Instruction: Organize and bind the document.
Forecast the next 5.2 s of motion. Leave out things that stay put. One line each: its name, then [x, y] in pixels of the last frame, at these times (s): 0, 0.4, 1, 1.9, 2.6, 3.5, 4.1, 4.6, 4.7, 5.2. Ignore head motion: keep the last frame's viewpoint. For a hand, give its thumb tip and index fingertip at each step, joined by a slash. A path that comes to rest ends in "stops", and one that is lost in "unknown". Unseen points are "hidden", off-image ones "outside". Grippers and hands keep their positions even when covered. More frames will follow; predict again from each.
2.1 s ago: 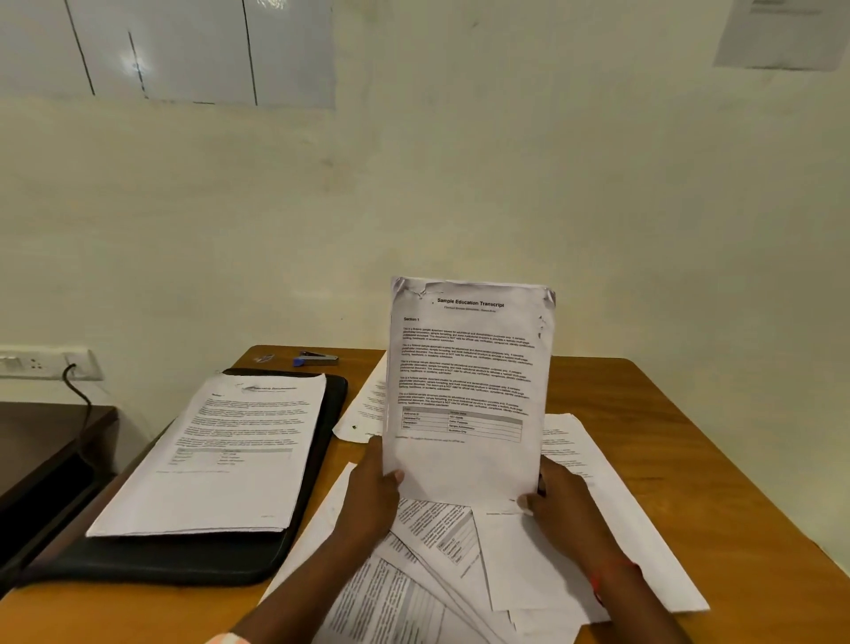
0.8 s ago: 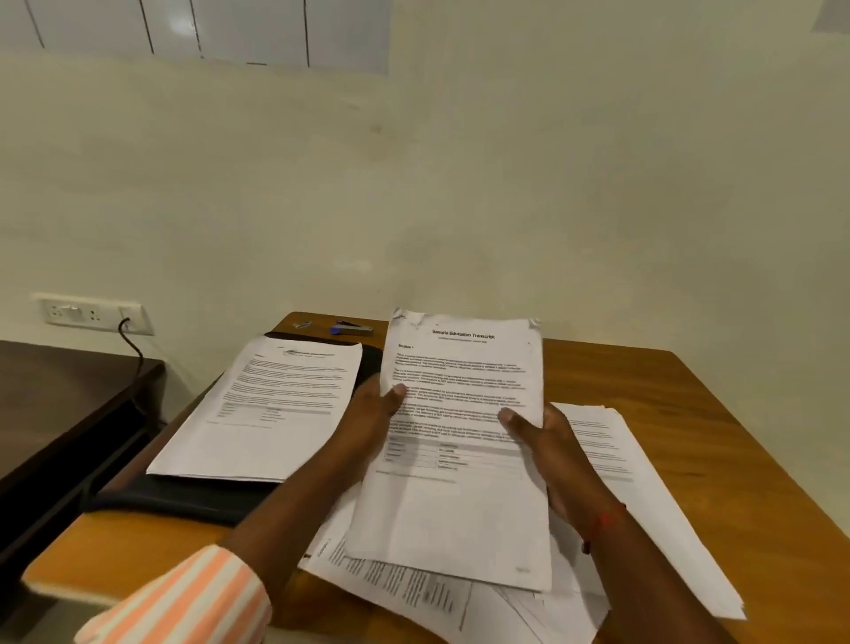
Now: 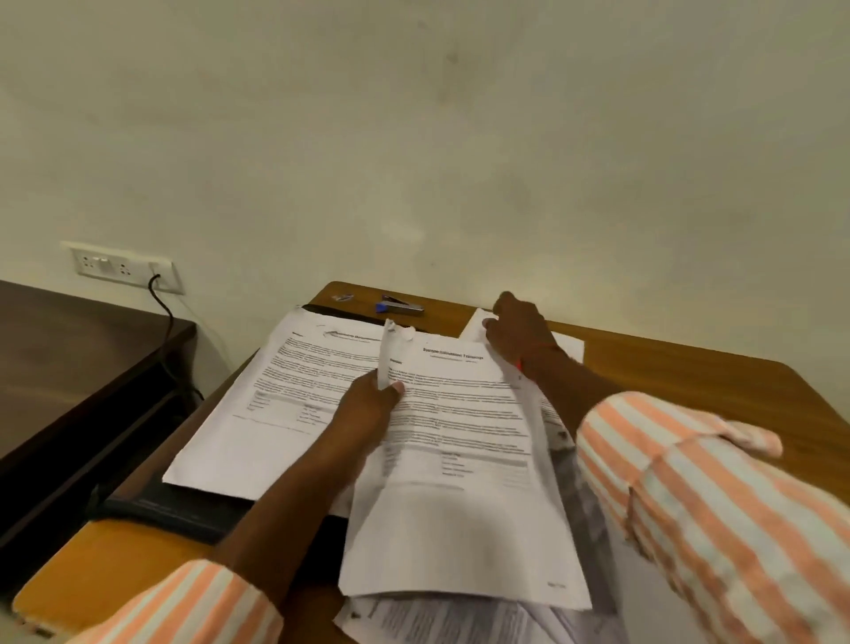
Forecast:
education transcript paper set: [458, 451] [426, 428] [446, 442] [456, 446] [458, 442] [458, 442] [348, 408] [328, 393] stops
small blue stapler: [398, 305] [384, 304] [414, 292] [422, 312] [432, 315] [455, 276] [426, 310] [409, 310] [409, 313] [398, 307]
left hand: [401, 382]/[403, 379] [393, 379]/[402, 377] [402, 374]/[407, 369] [408, 368]/[407, 359] [416, 366]/[412, 350] [409, 368]/[408, 358] [330, 330]/[322, 327] [282, 334]/[273, 325] [283, 337]/[278, 339] [285, 340]/[275, 323]
right hand: [488, 320]/[499, 317] [388, 312]/[397, 303] [426, 294]/[419, 292] [436, 305]/[423, 301] [436, 316]/[438, 311] [461, 281]/[457, 277] [427, 314]/[439, 321] [410, 315]/[414, 315] [417, 317]/[419, 318] [415, 311]/[410, 301]

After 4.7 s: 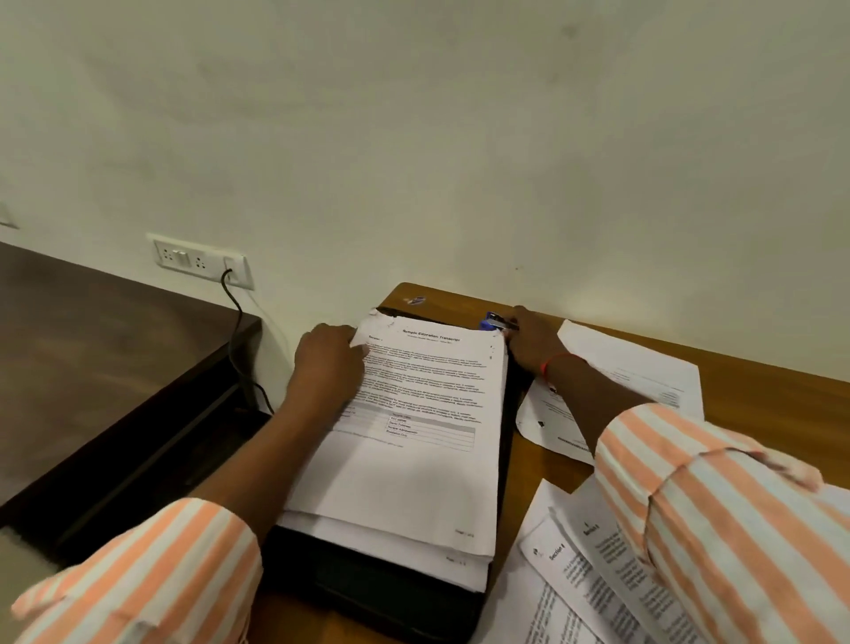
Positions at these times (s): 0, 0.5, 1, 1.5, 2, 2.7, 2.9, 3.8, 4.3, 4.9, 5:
education transcript paper set: [414, 418] [415, 420] [431, 426] stops
small blue stapler: [497, 323] [478, 314] [485, 316] stops
internship documentation title sheet: [624, 392] [624, 392] [624, 392] [624, 392] [624, 392] [624, 392] [624, 392] [624, 392] [624, 392] [641, 396] [645, 399]
printed paper sheet: hidden hidden [611, 602] [611, 602] [606, 585] [633, 592] [631, 586] [631, 491] [645, 485] [688, 496] [688, 496]
printed paper sheet with table: [531, 611] [531, 611] [531, 611] [531, 611] [531, 611] [531, 611] [531, 611] outside [729, 631] outside outside
left hand: [362, 344]/[355, 345] [364, 347]/[352, 327] [459, 388]/[444, 376] [705, 551]/[659, 476] [726, 534]/[691, 472] [674, 506]/[657, 475] [645, 479]/[646, 464] [628, 493]/[617, 466] [655, 508]/[633, 491] [655, 518]/[643, 500] [657, 517]/[651, 497]
right hand: [503, 328]/[506, 329] [497, 319]/[491, 307] [566, 377]/[561, 362] [770, 519]/[759, 524] [758, 551]/[773, 494] [771, 564]/[762, 525] outside/[690, 620] outside/[679, 564] [715, 533]/[736, 516] [728, 471]/[769, 458] [718, 468]/[769, 461]

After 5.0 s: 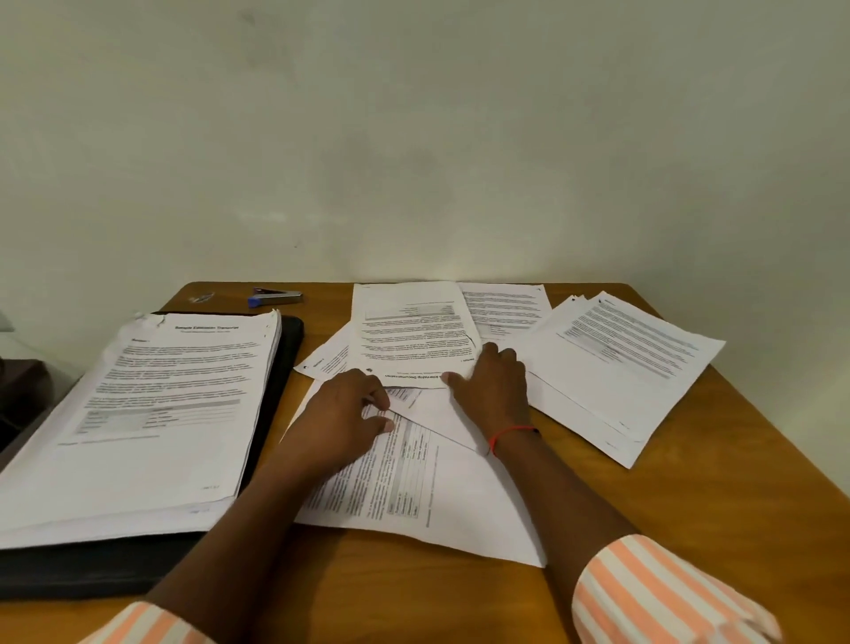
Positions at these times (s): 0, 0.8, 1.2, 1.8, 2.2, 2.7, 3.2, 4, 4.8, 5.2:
internship documentation title sheet: [414, 333] [444, 386] [440, 495] [435, 396] [410, 390] [382, 400] [386, 402] [336, 343] [343, 350] [345, 348]
printed paper sheet: [620, 359] [620, 359] [620, 359] [620, 359] [615, 357] [426, 378] [480, 410] [427, 316] [436, 311] [450, 306]
left hand: [395, 420]/[387, 406] [402, 366]/[350, 292] [424, 409]/[414, 377] [383, 370]/[370, 351] [363, 368]/[342, 336] [368, 366]/[356, 344] [357, 353]/[342, 330] [322, 357]/[297, 344] [331, 354]/[300, 334] [331, 349]/[295, 330]
right hand: [448, 369]/[483, 353] [538, 328]/[541, 300] [494, 337]/[492, 324] [483, 350]/[479, 352] [542, 381]/[571, 369] [458, 337]/[446, 342] [438, 404]/[473, 386] [524, 349]/[527, 338] [566, 329]/[559, 310] [508, 336]/[521, 303]

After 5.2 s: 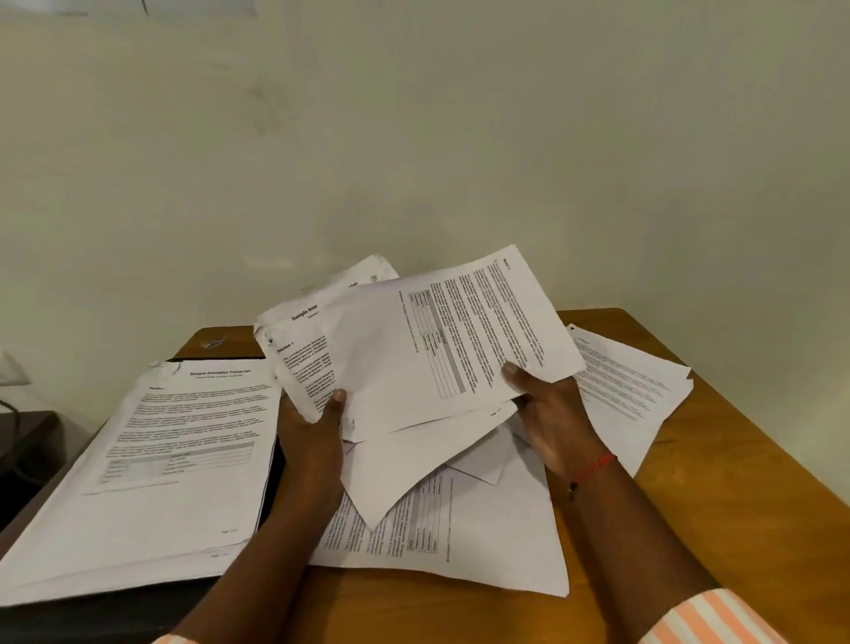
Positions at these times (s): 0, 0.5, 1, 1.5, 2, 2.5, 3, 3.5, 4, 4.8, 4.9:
internship documentation title sheet: [352, 385] [339, 356] [439, 443] [430, 434] [413, 419] [404, 409] [399, 394] [401, 390] [425, 418] [400, 336] [407, 346]
printed paper sheet: [452, 345] [567, 373] [552, 468] hidden hidden hidden hidden hidden hidden hidden hidden
printed paper sheet: [624, 392] [624, 392] [624, 392] [624, 392] [592, 396] [579, 397] [561, 355] [540, 359] [504, 407] hidden hidden
left hand: [341, 388]/[305, 371] [304, 381]/[282, 366] [396, 414]/[386, 389] [383, 407]/[376, 384] [359, 405]/[351, 379] [353, 410]/[348, 387] [350, 404]/[349, 379] [348, 402]/[344, 379] [359, 399]/[361, 375] [345, 365]/[318, 352] [353, 367]/[329, 354]
right hand: [508, 367]/[519, 334] [632, 377]/[643, 368] [508, 377]/[502, 374] [484, 397]/[480, 386] [554, 407]/[611, 399] [570, 412]/[629, 390] [620, 371]/[638, 353] [594, 361]/[602, 349] [494, 373]/[493, 361] [472, 376]/[476, 350] [457, 392]/[462, 363]

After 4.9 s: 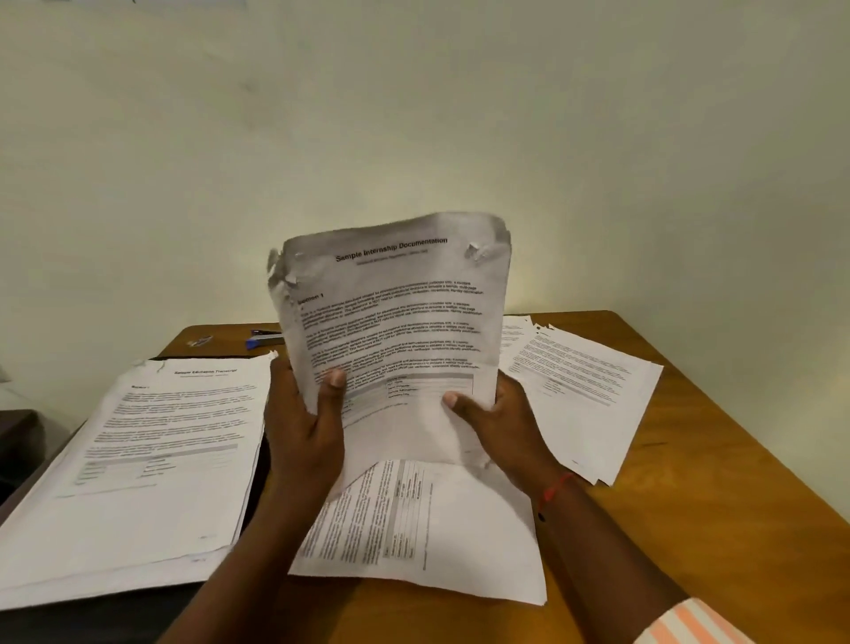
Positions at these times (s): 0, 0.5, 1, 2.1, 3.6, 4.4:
internship documentation title sheet: [396, 345] [391, 353] [374, 351] [381, 370] [415, 351] [408, 349]
printed paper sheet: [582, 396] [567, 389] [568, 389] [458, 376] hidden hidden
left hand: [340, 366]/[316, 353] [346, 389]/[339, 365] [342, 396]/[341, 377] [336, 397]/[335, 377] [353, 383]/[341, 365] [361, 389]/[344, 367]
right hand: [446, 393]/[451, 364] [551, 389]/[600, 390] [571, 412]/[622, 388] [487, 380]/[487, 371] [449, 407]/[451, 379] [448, 405]/[451, 381]

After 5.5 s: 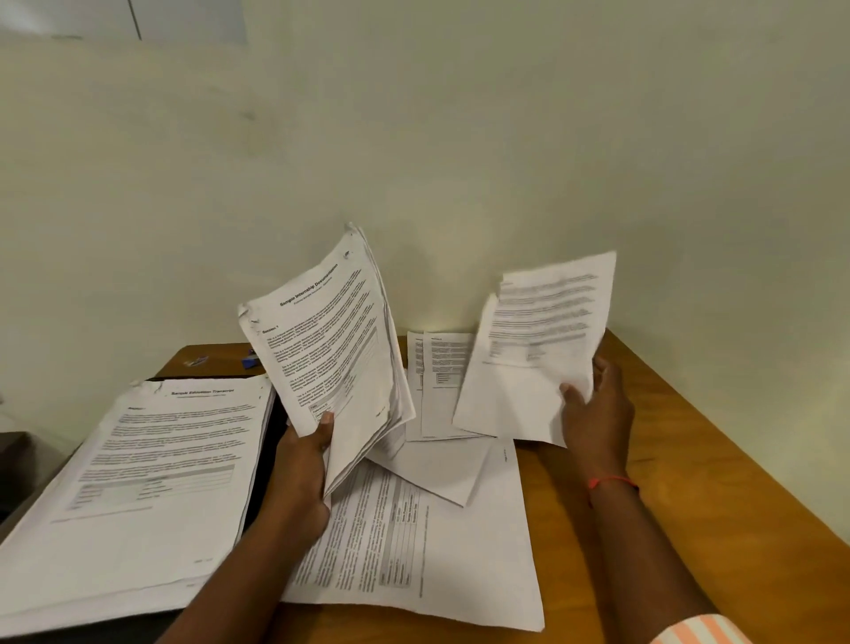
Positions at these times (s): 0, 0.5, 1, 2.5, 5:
internship documentation title sheet: [332, 361] [330, 355] [397, 379] [403, 365] hidden
printed sheet with torn corner: [538, 352] [492, 347] [426, 496] hidden hidden
printed paper sheet: [449, 378] [449, 378] [449, 378] [449, 378] [473, 308]
left hand: [334, 412]/[333, 398] [329, 410]/[327, 393] [341, 407]/[340, 393] [335, 398]/[325, 376] unknown
right hand: [565, 389]/[588, 363] [532, 383]/[554, 362] [450, 400]/[466, 383] [473, 396]/[479, 372] [540, 379]/[543, 368]

